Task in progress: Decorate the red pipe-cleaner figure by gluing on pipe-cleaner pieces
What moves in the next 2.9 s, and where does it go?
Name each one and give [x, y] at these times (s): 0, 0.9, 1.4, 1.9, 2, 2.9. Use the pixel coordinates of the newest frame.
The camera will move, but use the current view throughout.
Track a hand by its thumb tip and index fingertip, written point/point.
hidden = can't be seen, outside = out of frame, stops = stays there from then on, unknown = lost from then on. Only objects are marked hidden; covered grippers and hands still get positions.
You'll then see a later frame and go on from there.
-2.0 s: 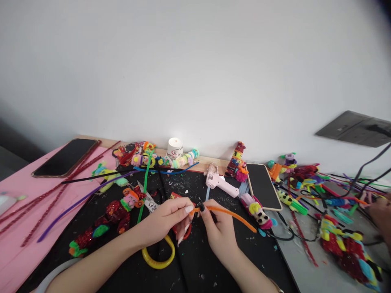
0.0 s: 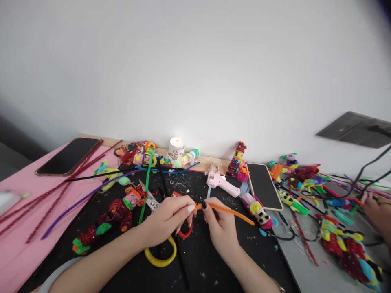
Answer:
orange pipe cleaner: [225, 210] [221, 221] [218, 233] [219, 223] [220, 220] [224, 214]
left hand: [194, 206]/[191, 223] [181, 205]/[186, 214] [188, 206]/[186, 215] [189, 203]/[192, 207] [189, 202]/[191, 207] [193, 205]/[192, 219]
right hand: [204, 204]/[199, 211] [198, 207]/[190, 205] [197, 208]/[192, 214] [198, 207]/[192, 203] [199, 206]/[193, 203] [199, 206]/[200, 213]

